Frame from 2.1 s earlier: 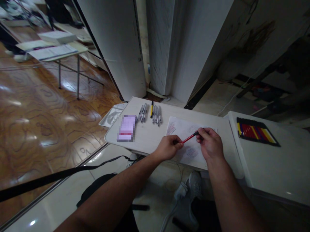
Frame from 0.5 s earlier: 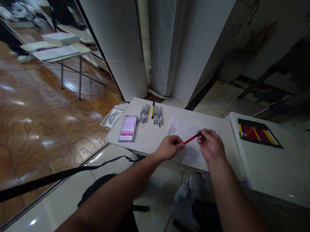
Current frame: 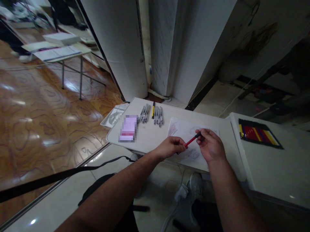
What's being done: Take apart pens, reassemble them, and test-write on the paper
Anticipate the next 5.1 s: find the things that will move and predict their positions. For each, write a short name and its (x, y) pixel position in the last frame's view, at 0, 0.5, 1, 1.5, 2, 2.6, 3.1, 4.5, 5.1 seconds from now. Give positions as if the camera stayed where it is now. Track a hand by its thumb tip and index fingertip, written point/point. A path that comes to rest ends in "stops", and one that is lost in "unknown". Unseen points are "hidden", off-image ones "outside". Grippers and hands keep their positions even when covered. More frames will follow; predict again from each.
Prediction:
black pen grip section: (199, 135) (197, 129) (197, 133) (197, 134) (198, 130) (197, 135) (197, 134) (200, 130) (203, 129)
left hand: (187, 150)/(186, 149) (180, 143)/(180, 142) (182, 146)/(182, 145) (184, 146)/(185, 146) (182, 144)/(181, 142) (181, 146)/(182, 145) (182, 146)/(185, 145) (180, 144)/(182, 143) (180, 144)/(182, 142)

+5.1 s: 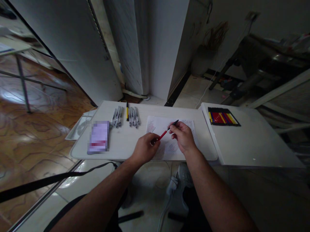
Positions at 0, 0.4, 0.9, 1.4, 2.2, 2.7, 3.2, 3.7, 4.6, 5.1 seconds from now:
red pen barrel: (160, 137) (160, 137) (158, 134) (157, 135) (164, 139) (161, 137) (150, 134) (149, 134) (148, 138) (148, 137)
black pen grip section: (174, 124) (179, 121) (171, 129) (165, 134) (168, 137) stops
thin pen ink refill: (168, 130) (169, 128) (164, 123) (161, 123) (168, 131) (176, 124) (171, 130) (163, 139) (146, 124) (147, 127)
left hand: (158, 142)/(160, 140) (157, 142)/(160, 140) (156, 140)/(157, 138) (157, 141)/(157, 139) (159, 147)/(161, 143) (158, 143)/(160, 141) (150, 138)/(149, 136) (149, 137)/(147, 135) (148, 131)/(148, 133) (148, 134)/(148, 134)
right hand: (171, 126)/(171, 125) (178, 121)/(177, 121) (169, 132)/(170, 132) (168, 133)/(169, 132) (165, 130)/(167, 129) (179, 121)/(182, 121) (169, 127)/(171, 129) (160, 134)/(162, 136) (163, 135)/(162, 138) (160, 137)/(159, 139)

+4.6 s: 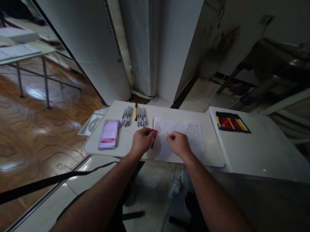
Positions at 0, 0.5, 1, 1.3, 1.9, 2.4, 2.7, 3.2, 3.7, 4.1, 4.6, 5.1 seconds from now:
thin pen ink refill: (153, 125) (154, 128) (171, 130) (176, 131) (177, 135) stops
left hand: (155, 132)/(155, 133) (155, 135)/(155, 135) (163, 137)/(162, 140) (153, 134)/(153, 134) (150, 138)/(150, 138) (153, 140)/(155, 137) (153, 140)/(155, 137) (152, 140)/(154, 134) (152, 139)/(153, 132) stops
right hand: (169, 136)/(168, 139) (166, 138)/(165, 140) (169, 131)/(170, 133) (175, 131)/(175, 132) (185, 134)/(184, 132) (185, 141)/(182, 135) (185, 141)/(183, 135) (184, 142)/(183, 134) (194, 137)/(200, 133) stops

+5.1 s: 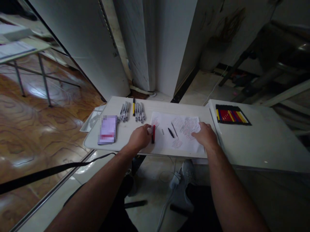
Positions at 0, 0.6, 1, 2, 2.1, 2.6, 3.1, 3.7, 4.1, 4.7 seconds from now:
left hand: (151, 133)/(151, 127) (150, 132)/(150, 127) (151, 132)/(152, 130) (152, 131)/(154, 130) (151, 130)/(153, 129) (151, 131)/(154, 130) stops
right hand: (193, 133)/(199, 125) (193, 129)/(197, 123) (186, 130)/(185, 126) (182, 131)/(178, 129) (181, 131)/(177, 129) (179, 132)/(175, 131) (176, 133)/(173, 133) (177, 133)/(176, 133) (178, 132)/(178, 129) (179, 133)/(179, 129)

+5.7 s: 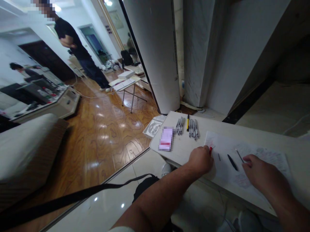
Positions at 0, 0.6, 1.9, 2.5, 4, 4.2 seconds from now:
red pen barrel: (210, 151) (210, 151) (213, 146) (214, 147) (218, 149) (218, 149)
thin pen ink refill: (241, 158) (241, 158) (244, 151) (252, 150) (257, 151) (256, 149)
left hand: (211, 157)/(207, 153) (211, 157)/(207, 154) (214, 151)/(214, 150) (217, 151)/(214, 149) (220, 152)/(219, 150) (220, 152)/(219, 150)
right hand: (243, 163)/(242, 160) (243, 163)/(242, 161) (245, 158)/(243, 157) (246, 153)/(248, 152) (260, 146)/(259, 149) (261, 145)/(258, 150)

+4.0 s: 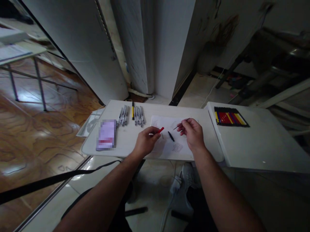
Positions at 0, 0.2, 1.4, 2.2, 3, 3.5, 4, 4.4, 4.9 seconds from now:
thin pen ink refill: (181, 125) (181, 124) (177, 124) (175, 125) (171, 129) stops
right hand: (183, 121)/(183, 123) (182, 120)/(182, 124) (182, 121)/(181, 122) (176, 125)/(175, 123) (170, 127)/(171, 126) (171, 128)/(172, 127) (170, 129)/(171, 128) stops

